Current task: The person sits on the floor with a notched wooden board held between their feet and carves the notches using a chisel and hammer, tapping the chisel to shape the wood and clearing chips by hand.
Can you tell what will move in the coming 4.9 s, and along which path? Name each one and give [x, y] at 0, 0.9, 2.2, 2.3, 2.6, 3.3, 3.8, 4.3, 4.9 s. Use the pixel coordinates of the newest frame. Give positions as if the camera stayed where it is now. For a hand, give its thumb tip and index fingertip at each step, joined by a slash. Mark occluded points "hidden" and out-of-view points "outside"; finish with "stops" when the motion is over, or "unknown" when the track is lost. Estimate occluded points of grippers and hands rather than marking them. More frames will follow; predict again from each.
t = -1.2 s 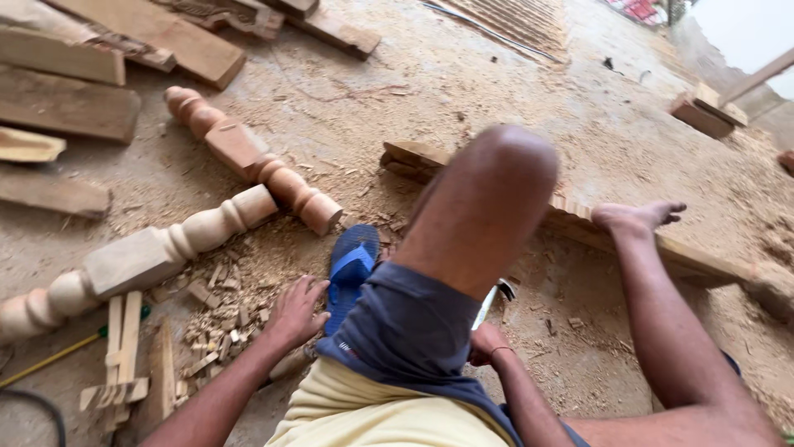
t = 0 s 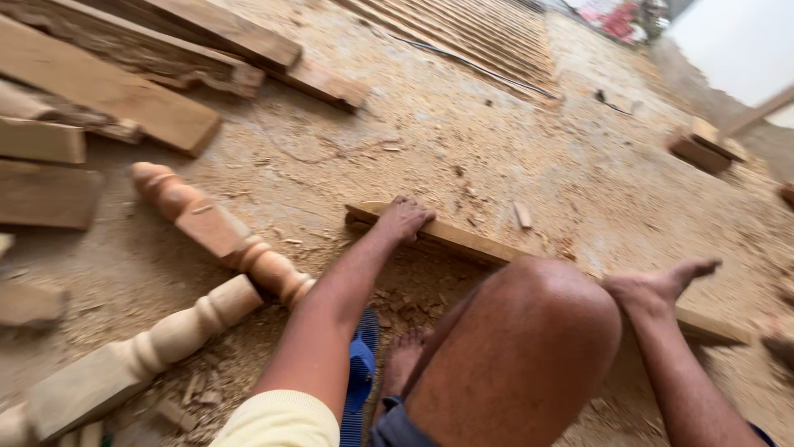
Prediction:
wood-handled chisel: hidden outside [429, 203] [510, 166] [602, 187] [583, 244] [585, 247] [581, 251] [580, 252]
steel claw hammer: hidden [481, 383] [505, 411] [509, 413] [511, 413] [500, 414] [501, 423] stops
left hand: [414, 239]/[433, 215] outside [433, 161]/[424, 170] [550, 117]/[541, 114] [671, 175]/[673, 166] [628, 245]/[613, 238] [624, 261]/[601, 254] [628, 267]/[609, 260] [612, 263]/[607, 260]
right hand: [644, 262]/[646, 274] [460, 395]/[464, 400] [666, 262]/[730, 298] [666, 260]/[742, 301] [708, 273]/[731, 311] [691, 279]/[694, 315] [702, 287]/[695, 313] [691, 281]/[701, 315] [699, 276]/[704, 311]

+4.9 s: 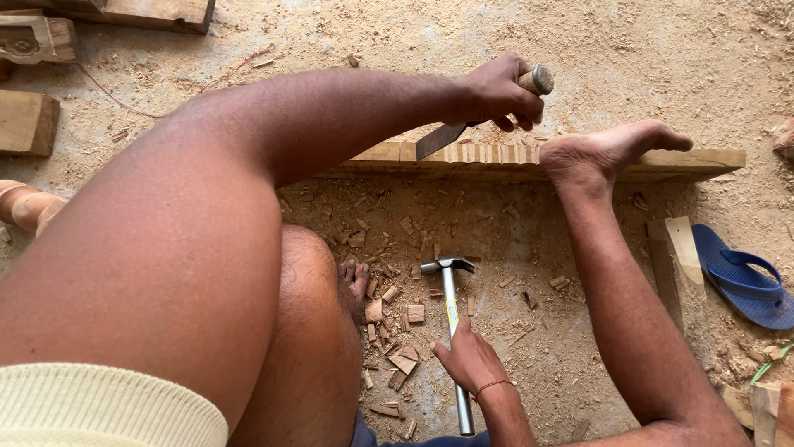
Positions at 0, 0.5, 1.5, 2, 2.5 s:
steel claw hammer: [454, 327] [453, 327] [648, 164] [586, 174] [614, 177]
left hand: [536, 114]/[532, 111] [531, 104]/[525, 104] [528, 112]/[520, 113] [526, 115]/[528, 114] [527, 127]/[530, 128]
right hand: [653, 94]/[677, 136] [585, 108]/[658, 135] [607, 188]/[587, 199] [578, 174]/[555, 205] [623, 179]/[591, 206]

